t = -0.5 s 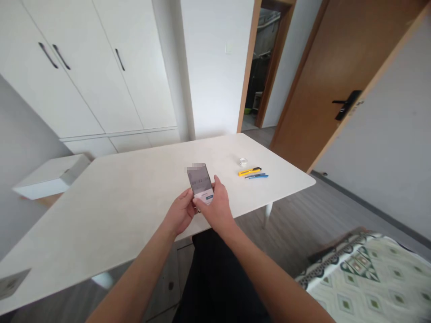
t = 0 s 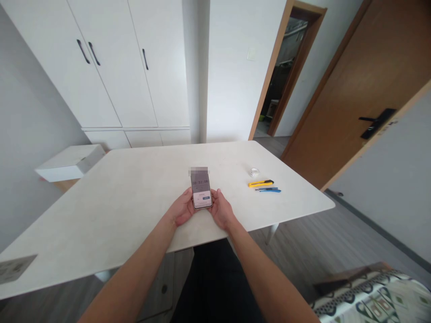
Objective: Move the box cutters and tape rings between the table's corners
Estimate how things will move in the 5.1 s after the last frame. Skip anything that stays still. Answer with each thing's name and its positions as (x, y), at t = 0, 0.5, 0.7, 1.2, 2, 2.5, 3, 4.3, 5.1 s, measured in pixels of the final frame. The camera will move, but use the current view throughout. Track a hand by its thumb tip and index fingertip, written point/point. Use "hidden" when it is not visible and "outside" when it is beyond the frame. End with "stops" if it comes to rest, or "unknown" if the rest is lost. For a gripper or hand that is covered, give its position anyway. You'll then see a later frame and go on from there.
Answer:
right hand: (216, 187)/(203, 189) (215, 189)/(204, 190) (215, 189)/(204, 190) (215, 189)/(204, 190) (215, 189)/(205, 191) (215, 190)/(205, 191) (215, 190)/(205, 191) (215, 190)/(205, 191) (206, 202)/(205, 193)

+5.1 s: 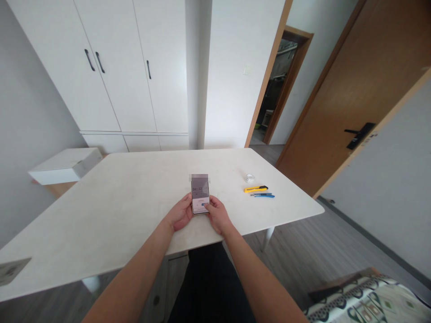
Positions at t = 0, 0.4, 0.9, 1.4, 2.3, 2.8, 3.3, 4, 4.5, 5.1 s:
right hand: (203, 205)/(202, 197) (206, 208)/(203, 197) (207, 204)/(204, 197) (208, 202)/(204, 197) (208, 187)/(203, 191) (208, 187)/(203, 193) (211, 198)/(203, 196) stops

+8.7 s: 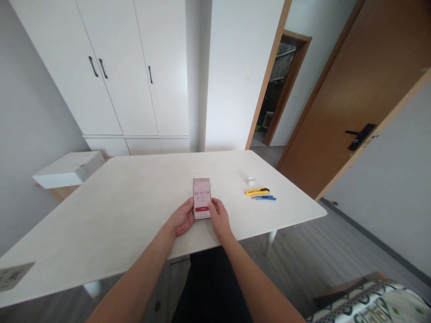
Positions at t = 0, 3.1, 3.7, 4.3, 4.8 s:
smartphone: (202, 198) outside hidden hidden hidden
right hand: (209, 203)/(207, 199) (211, 208)/(211, 208) (223, 206)/(218, 206) (268, 198)/(263, 197) (262, 193)/(258, 187)

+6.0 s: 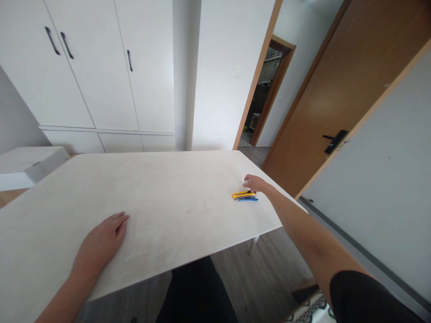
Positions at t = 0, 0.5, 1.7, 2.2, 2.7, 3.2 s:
yellow box cutter: (244, 194) (244, 194) (236, 196) (123, 196) (106, 200) (89, 204)
blue box cutter: (246, 199) (246, 199) (241, 205) (118, 199) (64, 210) (64, 210)
right hand: (244, 185)/(245, 182) (238, 189)/(239, 182) (239, 203)/(237, 200) (117, 200)/(121, 197) unknown

